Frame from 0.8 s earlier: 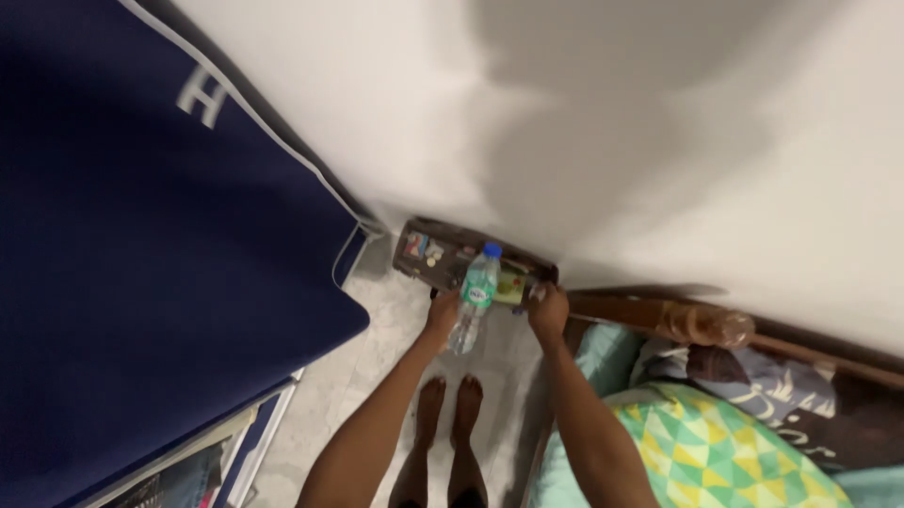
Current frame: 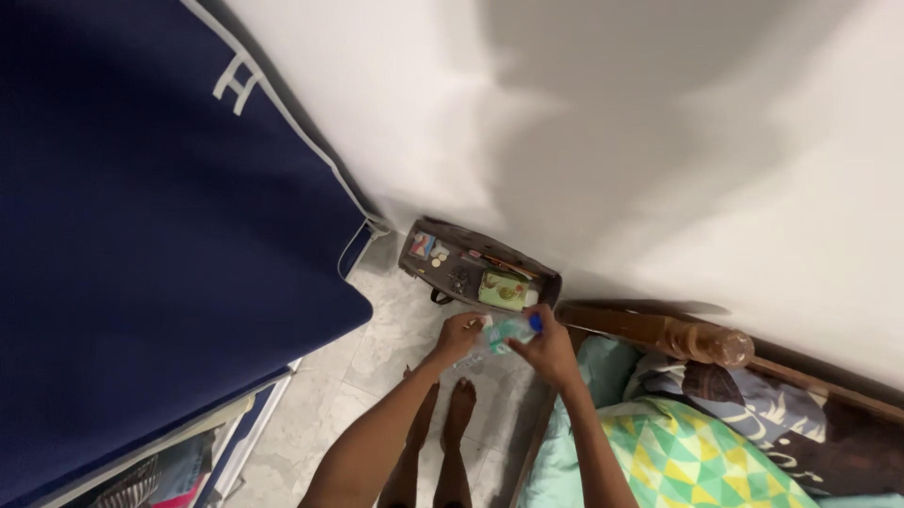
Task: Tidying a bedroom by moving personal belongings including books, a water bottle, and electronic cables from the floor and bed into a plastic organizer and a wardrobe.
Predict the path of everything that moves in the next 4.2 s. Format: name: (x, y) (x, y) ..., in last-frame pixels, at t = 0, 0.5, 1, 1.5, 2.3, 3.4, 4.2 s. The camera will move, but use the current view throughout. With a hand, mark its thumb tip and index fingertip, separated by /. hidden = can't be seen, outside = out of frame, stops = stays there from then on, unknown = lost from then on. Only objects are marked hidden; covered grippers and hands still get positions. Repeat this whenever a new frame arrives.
clear plastic water bottle with blue cap: (506, 334) (553, 350) (526, 306) (517, 282) (519, 272) hidden hidden
small white packet: (486, 322) (478, 344) (508, 310) hidden hidden (495, 307) hidden
left hand: (483, 320)/(485, 316) (478, 340)/(475, 337) (504, 313)/(504, 311) (507, 296)/(504, 296) (505, 298)/(505, 296) (487, 306)/(488, 305) (415, 268)/(416, 267)
right hand: (508, 341)/(528, 315) (557, 355)/(580, 334) (519, 308)/(531, 293) (521, 288)/(525, 275) (514, 274)/(521, 257) (507, 312)/(506, 308) (415, 273)/(414, 268)

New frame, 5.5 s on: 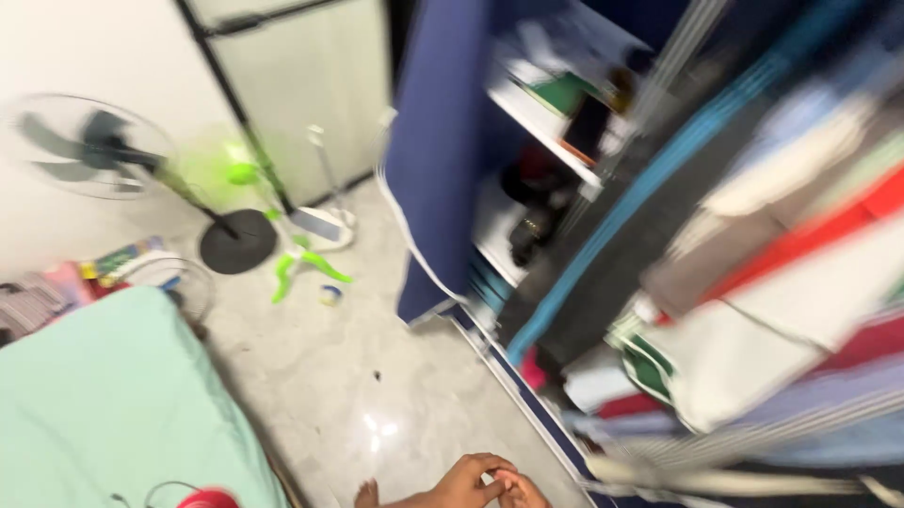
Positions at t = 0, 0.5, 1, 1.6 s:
small white packet: hidden (418, 439) outside hidden
left hand: (502, 476)/(510, 462) (428, 442)/(441, 424) outside outside

